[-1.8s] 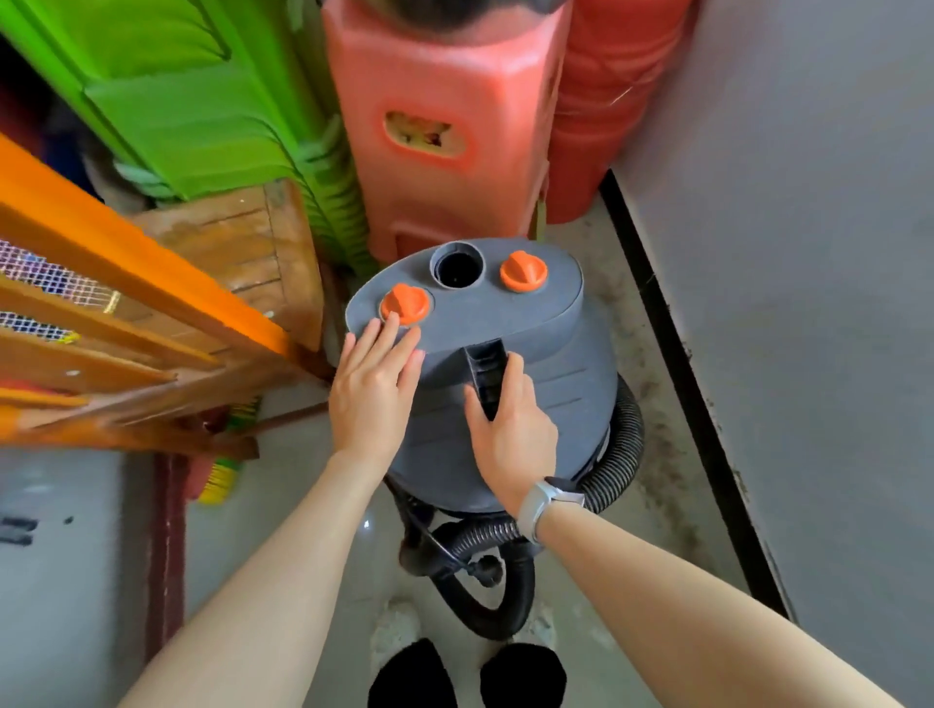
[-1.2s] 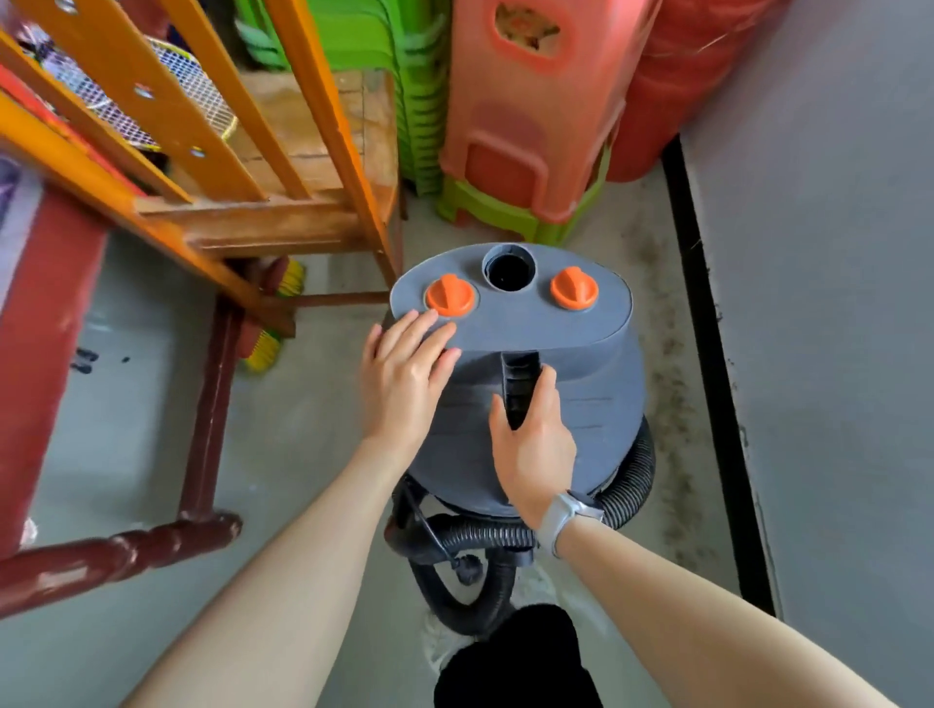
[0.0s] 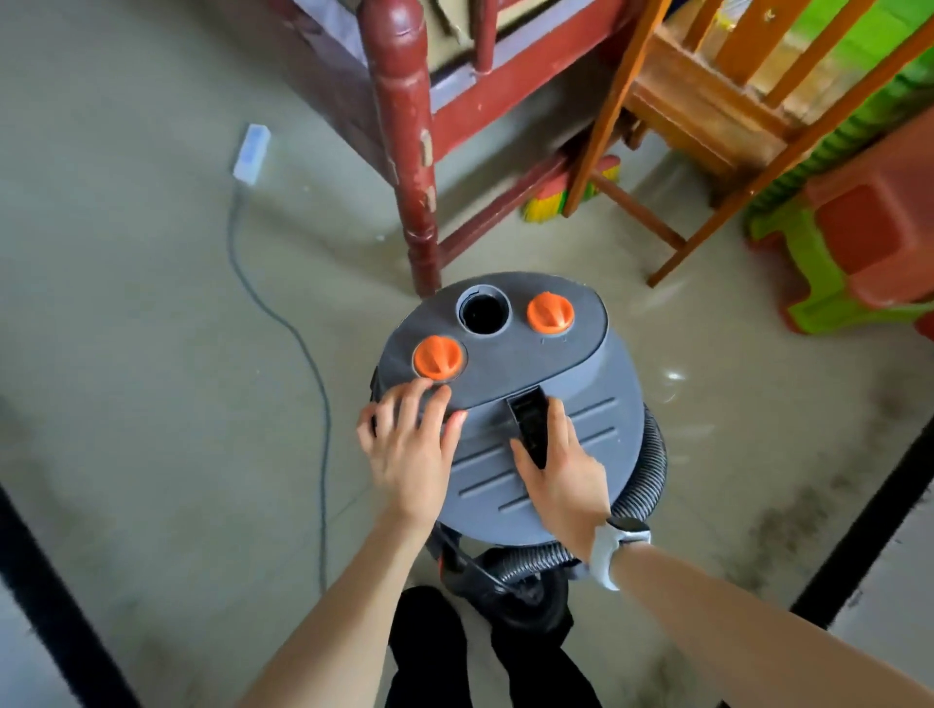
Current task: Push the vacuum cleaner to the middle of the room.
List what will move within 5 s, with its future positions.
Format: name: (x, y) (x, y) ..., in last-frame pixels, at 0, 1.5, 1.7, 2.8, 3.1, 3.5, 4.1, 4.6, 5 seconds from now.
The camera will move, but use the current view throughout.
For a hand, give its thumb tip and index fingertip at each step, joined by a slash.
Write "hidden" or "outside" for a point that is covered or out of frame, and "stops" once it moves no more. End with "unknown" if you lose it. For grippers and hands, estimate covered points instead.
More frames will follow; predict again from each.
grey canister vacuum cleaner: (508, 406) (182, 187) (163, 160) (146, 134) (143, 151) stops
black power cord with plug: outside outside outside (105, 243) (36, 224) outside outside outside outside
left hand: (456, 407)/(440, 389) (37, 163)/(24, 142) (18, 130)/outside (94, 220)/(97, 218) (21, 212)/(28, 196) outside outside outside outside
right hand: (513, 436)/(545, 392) (90, 149)/(127, 115) (67, 115)/(103, 83) (97, 193)/(80, 166) (84, 185)/(93, 173) outside outside outside outside

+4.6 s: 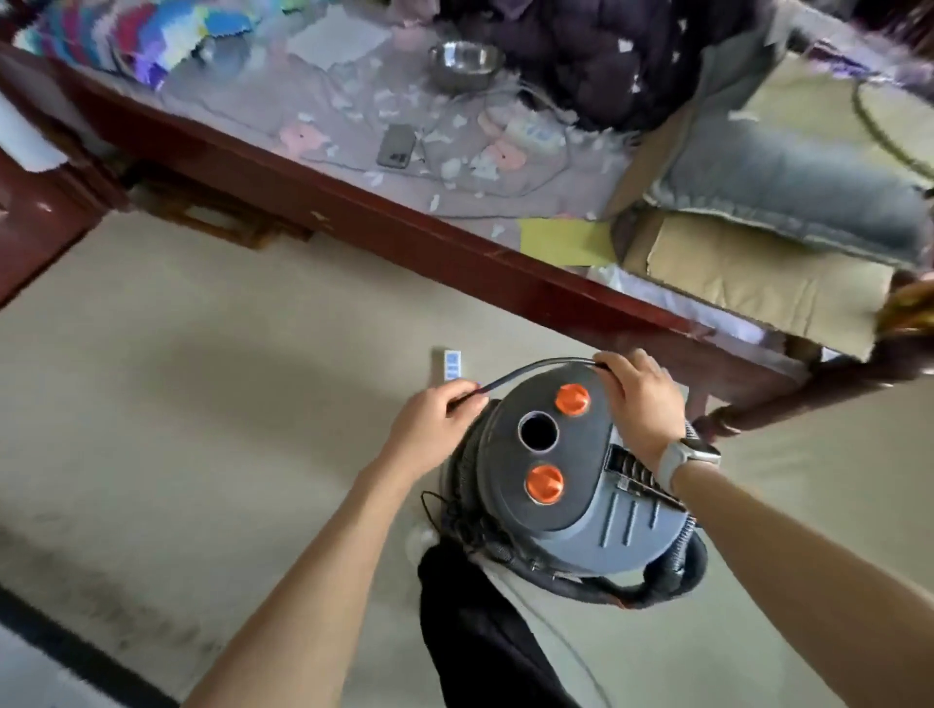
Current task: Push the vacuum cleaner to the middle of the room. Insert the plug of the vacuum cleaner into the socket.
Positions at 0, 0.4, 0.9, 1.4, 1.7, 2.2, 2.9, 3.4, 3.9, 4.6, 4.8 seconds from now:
black power cord with plug: (496, 382) (559, 295) (519, 267) (399, 246) (415, 274) (548, 265) (462, 633) (343, 385) (396, 338) (428, 389) (431, 387)
left hand: (484, 392)/(483, 393) (530, 290)/(534, 298) (486, 237)/(496, 243) (369, 232)/(378, 239) (391, 260)/(399, 270) (485, 183)/(496, 195) (339, 465)/(367, 490) (336, 337)/(347, 348) (380, 350)/(385, 352) (388, 388)/(391, 389) (394, 389)/(398, 390)
right hand: (600, 365)/(601, 362) (663, 288)/(658, 290) (604, 271)/(608, 278) (446, 281)/(447, 291) (464, 291)/(468, 292) (584, 198)/(595, 200) outside (259, 435)/(255, 438) (367, 400)/(367, 398) (439, 390)/(433, 385) (444, 381)/(435, 380)

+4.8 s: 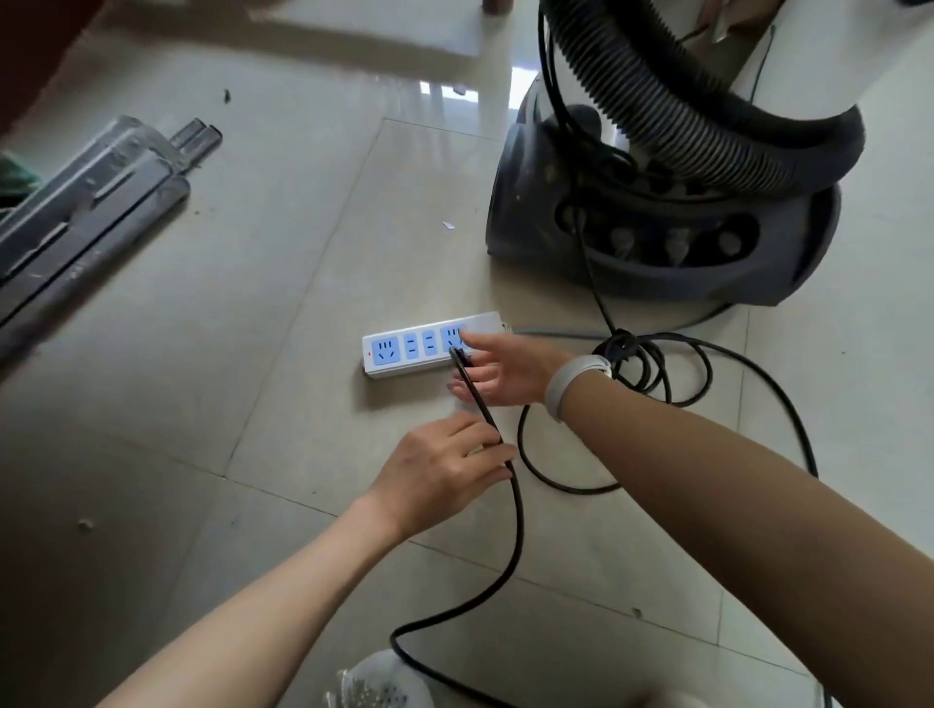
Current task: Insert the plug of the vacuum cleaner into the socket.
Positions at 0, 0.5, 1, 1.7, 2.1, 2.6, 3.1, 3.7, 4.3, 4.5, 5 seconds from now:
black power cord with plug: (467, 374) (487, 362) (477, 349) (481, 357) (487, 358) (464, 354) (473, 356) (472, 363) (425, 369) (421, 370) (413, 368)
white power strip: (432, 345) (432, 345) (452, 366) (455, 381) (454, 381) (448, 387) (451, 384) (460, 377) stops
left hand: (511, 455)/(508, 445) (426, 403)/(422, 371) (438, 391)/(422, 355) (449, 407)/(429, 365) (447, 425)/(426, 379) (446, 418)/(427, 375) (449, 419)/(428, 375) (474, 382)/(464, 338) (423, 376)/(425, 367) (414, 380)/(425, 366) (400, 386)/(404, 363)
right hand: (455, 333)/(453, 358) (527, 343)/(508, 343) (509, 337)/(506, 327) (498, 348)/(498, 347) (501, 353)/(500, 347) (471, 344)/(481, 358) (489, 347)/(495, 347) (498, 347)/(491, 343) (471, 376)/(461, 380) (472, 399)/(455, 394) (451, 412)/(450, 414)

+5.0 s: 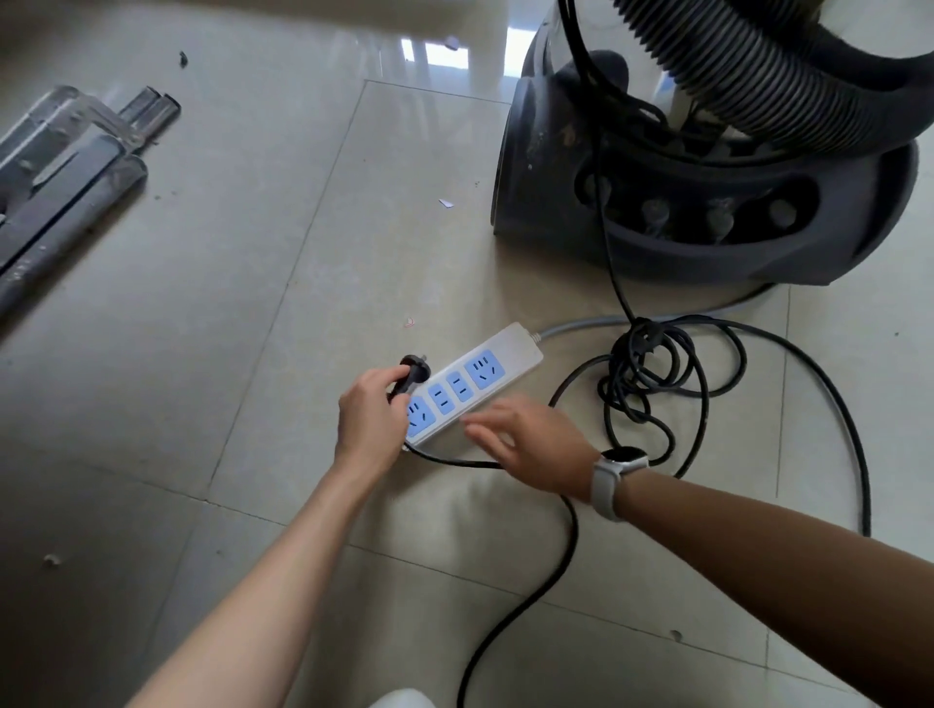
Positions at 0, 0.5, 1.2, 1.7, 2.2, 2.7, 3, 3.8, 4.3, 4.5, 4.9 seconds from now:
black power cord with plug: (413, 371) (424, 385) (422, 395) (420, 398) (424, 396) (424, 395) (427, 397) (437, 390) (431, 394) (437, 388) (621, 388)
white power strip: (467, 384) (458, 391) (448, 393) (445, 395) (446, 394) (445, 394) (445, 394) (447, 392) (444, 392) (447, 393) (490, 387)
left hand: (399, 392)/(402, 365) (415, 394)/(422, 375) (418, 387)/(413, 401) (414, 390)/(412, 403) (418, 385)/(412, 399) (418, 380)/(414, 385) (431, 392)/(426, 392) (444, 384)/(442, 370) (444, 395)/(438, 376) (445, 394)/(438, 381) (526, 365)/(501, 297)
right hand: (460, 424)/(457, 423) (480, 394)/(472, 336) (476, 420)/(481, 364) (476, 415)/(480, 357) (473, 417)/(480, 362) (475, 420)/(482, 365) (477, 425)/(484, 370) (474, 412)/(481, 360) (474, 411)/(483, 361) (482, 406)/(485, 359) (689, 378)/(683, 310)

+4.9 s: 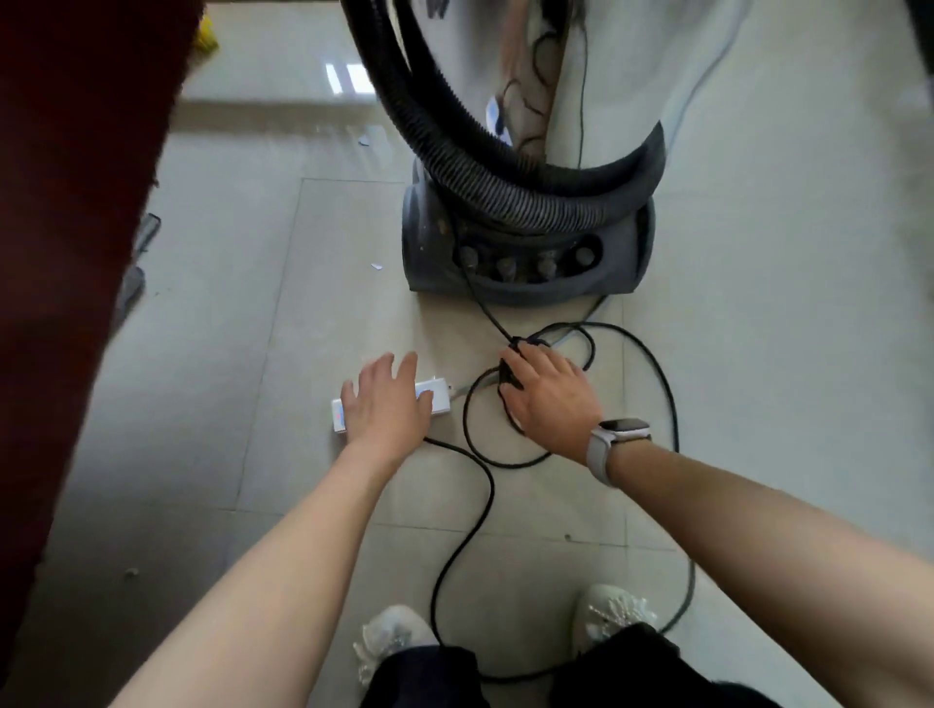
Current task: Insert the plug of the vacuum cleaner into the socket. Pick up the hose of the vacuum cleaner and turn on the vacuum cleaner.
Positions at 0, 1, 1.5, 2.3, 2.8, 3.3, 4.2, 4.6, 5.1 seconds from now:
black ribbed vacuum hose with nozzle: (496, 190) (496, 190) (496, 190) outside outside outside outside outside outside

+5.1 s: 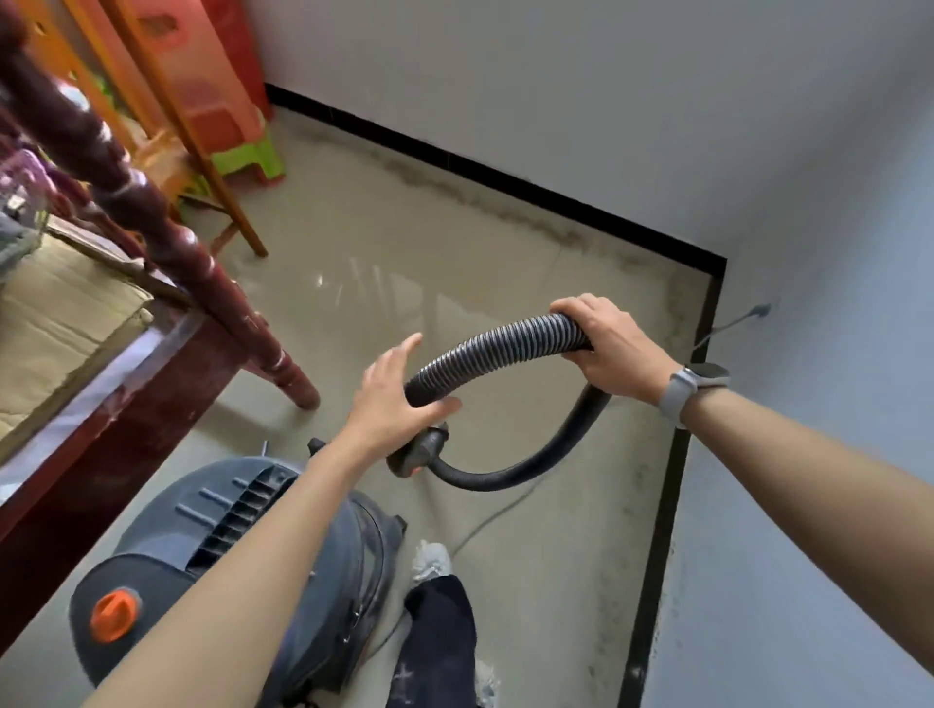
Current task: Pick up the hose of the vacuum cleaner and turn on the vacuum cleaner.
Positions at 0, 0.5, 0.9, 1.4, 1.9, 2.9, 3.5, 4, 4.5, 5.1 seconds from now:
black ribbed vacuum hose with nozzle: (496, 347) (437, 286) (427, 253) (471, 295) (438, 314) (316, 398) (271, 453) (256, 464) (258, 473) (266, 480)
left hand: (454, 398)/(417, 335) (446, 265)/(435, 269) (414, 209)/(415, 211) (400, 329)/(382, 338) (372, 316)/(372, 319) (246, 403)/(237, 398) (143, 604)/(130, 606) (113, 618)/(107, 606) (100, 694)/(112, 643) (233, 677)/(216, 659)
right hand: (563, 354)/(550, 315) (510, 263)/(515, 277) (444, 319)/(447, 298) (480, 247)/(487, 263) (451, 298)/(458, 318) (285, 407)/(274, 384) (227, 482)/(219, 454) (216, 495)/(215, 465) (221, 505)/(220, 478) (232, 507)/(227, 482)

